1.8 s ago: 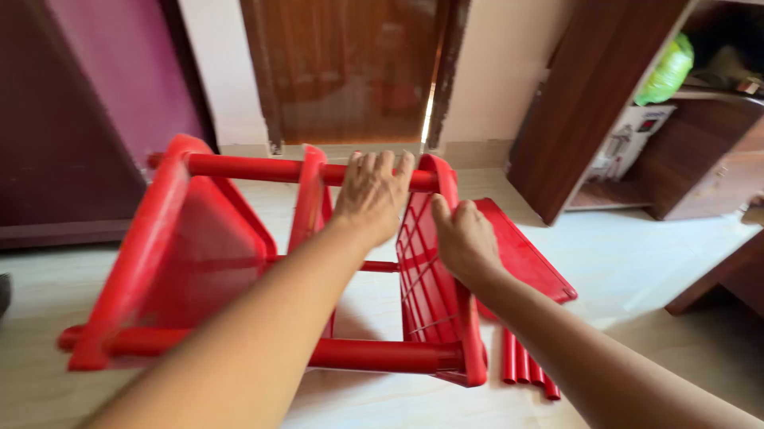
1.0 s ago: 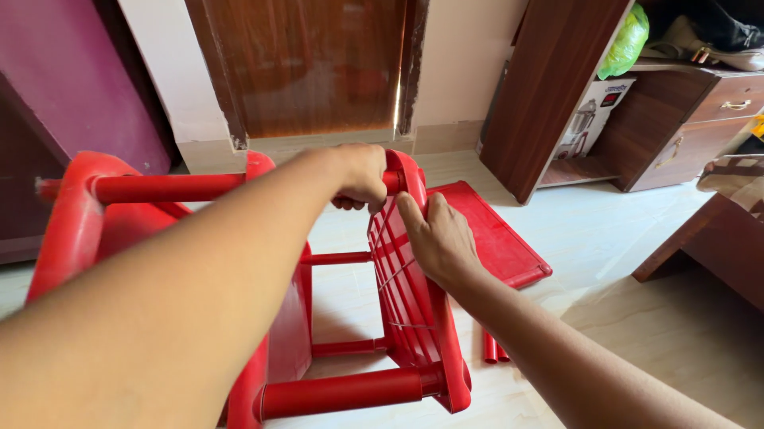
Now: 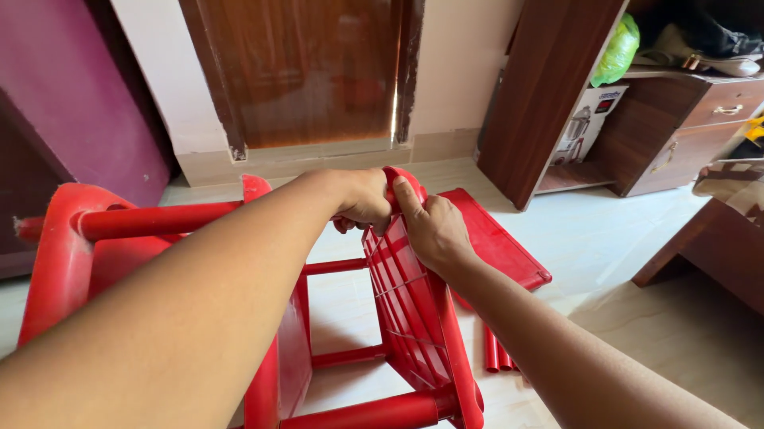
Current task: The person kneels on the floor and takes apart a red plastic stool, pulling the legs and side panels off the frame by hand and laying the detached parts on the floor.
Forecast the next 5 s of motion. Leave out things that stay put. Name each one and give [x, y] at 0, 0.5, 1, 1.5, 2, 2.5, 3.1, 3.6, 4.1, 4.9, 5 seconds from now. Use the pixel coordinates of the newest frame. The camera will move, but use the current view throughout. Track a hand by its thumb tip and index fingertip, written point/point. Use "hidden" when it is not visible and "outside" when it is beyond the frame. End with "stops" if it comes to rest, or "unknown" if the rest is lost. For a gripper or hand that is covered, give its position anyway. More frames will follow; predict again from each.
red plastic stool frame: [179, 310] [184, 305] [184, 314] [188, 313] [195, 307] [198, 296] [207, 284] [208, 280] [200, 287] [187, 301] [185, 305]
red plastic shelf panel: [418, 304] [414, 301] [422, 297] [423, 298] [425, 301] [432, 304] [438, 297] [442, 295] [443, 293] [438, 297] [437, 296]
red plastic leg tube: [358, 417] [353, 414] [374, 413] [379, 410] [415, 400] [414, 403] hidden hidden hidden [430, 392] [429, 393]
left hand: [381, 232]/[378, 222] [381, 201]/[376, 193] [405, 219]/[383, 202] [411, 222]/[396, 217] [413, 225]/[388, 203] [422, 223]/[398, 206] [417, 216]/[411, 189] [426, 215]/[392, 199] [432, 223]/[399, 211] [402, 224]/[386, 205] [401, 221]/[387, 205]
right hand: [401, 181]/[422, 228] [406, 173]/[413, 209] [404, 174]/[415, 222] [401, 188]/[406, 217] [404, 189]/[402, 205] [406, 198]/[406, 213] [405, 215]/[424, 243] [422, 261]/[443, 257] [425, 263]/[446, 255] [431, 253]/[448, 251] [428, 253]/[447, 252]

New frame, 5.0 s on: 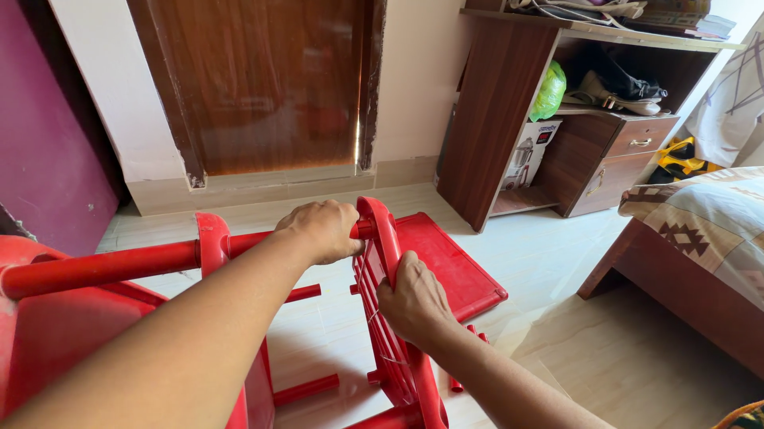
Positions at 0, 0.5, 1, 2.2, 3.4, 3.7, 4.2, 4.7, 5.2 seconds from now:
red plastic stool frame: [131, 346] [123, 337] [114, 345] [124, 350] [125, 344] [190, 330] [216, 320] [229, 320] [196, 309]
red plastic shelf panel: [394, 322] [388, 311] [399, 310] [401, 302] [453, 218] [449, 249] [445, 260] [441, 270] [431, 252]
red plastic leg tube: [388, 419] outside outside [350, 422] [330, 421] [330, 405] [365, 374] [354, 393] [342, 414]
left hand: [358, 250]/[345, 235] [352, 242]/[338, 228] [356, 244]/[347, 225] [357, 241]/[345, 228] [333, 235]/[328, 221] [324, 234]/[314, 222] [308, 226]/[294, 233] [316, 225]/[300, 227] [353, 230]/[344, 214]
right hand: [384, 280]/[403, 278] [411, 384]/[412, 347] [428, 402]/[425, 343] [400, 283]/[408, 290] [490, 270]/[478, 247] [488, 290]/[473, 272] unknown

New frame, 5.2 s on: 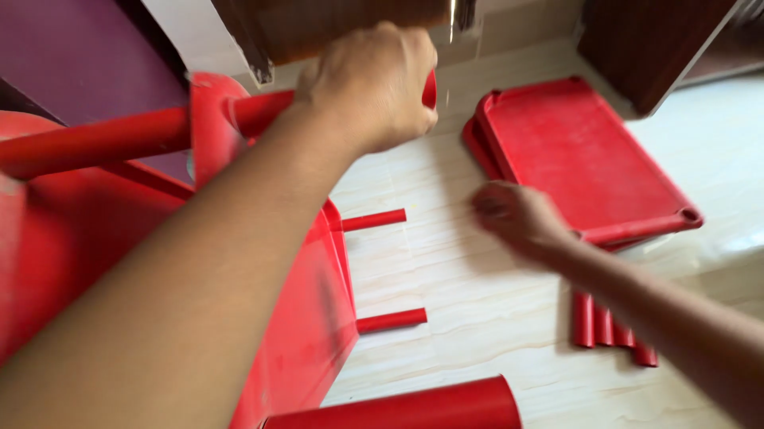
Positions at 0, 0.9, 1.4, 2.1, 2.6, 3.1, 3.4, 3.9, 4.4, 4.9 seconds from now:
red plastic stool frame: [179, 256] [15, 348] outside [202, 325] [301, 249] [332, 232] [333, 237] [339, 226] [329, 228] [337, 231]
red plastic leg tube: [400, 411] [355, 428] [223, 362] [212, 362] [281, 303] [313, 312] [313, 317] [305, 301] [306, 303] [362, 300]
left hand: [423, 113]/[407, 83] [277, 277]/[140, 227] [122, 295]/[117, 277] [238, 318]/[225, 305] [299, 282]/[307, 283] [330, 334]/[315, 306] [319, 335]/[297, 307] [330, 318]/[330, 308] [330, 305]/[330, 317] [377, 307]/[374, 311]
right hand: [474, 217]/[472, 203] outside unknown

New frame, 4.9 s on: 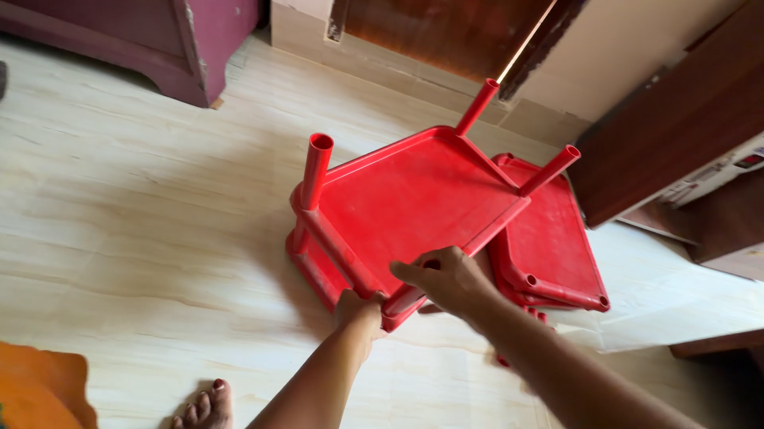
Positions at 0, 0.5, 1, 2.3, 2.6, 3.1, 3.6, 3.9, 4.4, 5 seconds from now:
red plastic stool frame: [400, 220] [412, 238] [415, 227] [414, 220] [414, 212] [414, 219] [365, 190] [344, 146] [329, 166] [334, 161]
red plastic leg tube: [412, 288] [447, 319] [503, 304] [497, 304] [495, 303] [496, 292] [496, 265] [514, 254] [534, 264] [511, 264]
left hand: [389, 299]/[377, 300] [369, 183]/[363, 179] [388, 248]/[376, 227] [362, 237]/[364, 232] [370, 236]/[370, 229] [391, 202]/[363, 188] [405, 214]/[379, 219] [442, 139]/[412, 142] [470, 131]/[445, 128] [463, 150]/[436, 142]
right hand: [397, 270]/[411, 286] [441, 327]/[450, 328] [488, 317]/[501, 318] [498, 331]/[505, 314] [504, 324]/[506, 319] [513, 304]/[515, 302] [509, 292]/[503, 263] [523, 299]/[518, 257] [495, 310]/[538, 303] [484, 294]/[515, 297]

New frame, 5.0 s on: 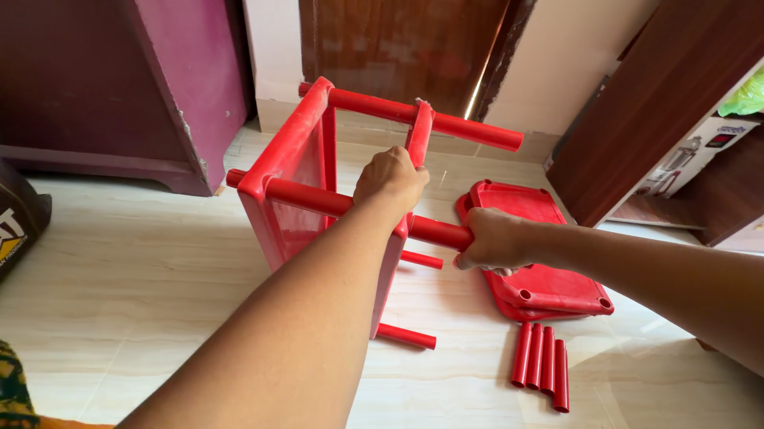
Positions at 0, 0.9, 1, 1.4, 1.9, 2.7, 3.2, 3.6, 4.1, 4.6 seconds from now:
right hand: [460, 266]/[482, 262] [450, 273]/[483, 262] [449, 271]/[478, 264] [448, 252]/[471, 242] [458, 261]/[472, 250] [458, 272]/[485, 266] [451, 266]/[472, 248] [457, 250]/[474, 245] [458, 272]/[490, 261] [460, 254]/[476, 240]

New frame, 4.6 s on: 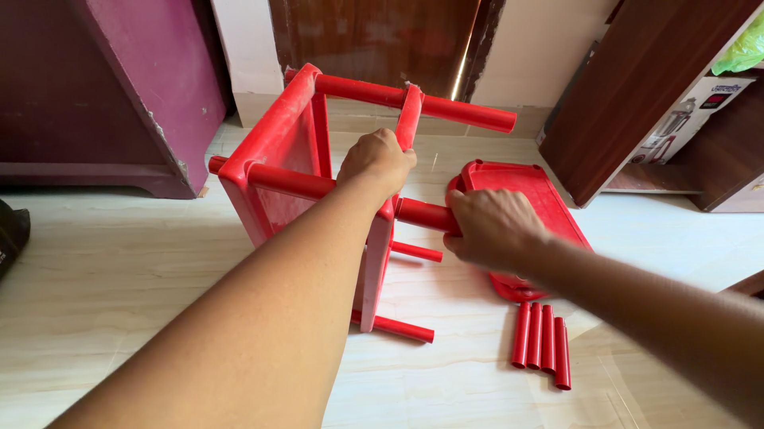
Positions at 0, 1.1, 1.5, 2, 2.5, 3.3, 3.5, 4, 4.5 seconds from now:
right hand: [446, 238]/[461, 221] [449, 256]/[469, 251] [442, 231]/[463, 219] [453, 255]/[480, 251] [461, 250]/[486, 248] [458, 255]/[483, 249] [452, 256]/[481, 245] [460, 240]/[474, 231] [470, 239]/[478, 229]

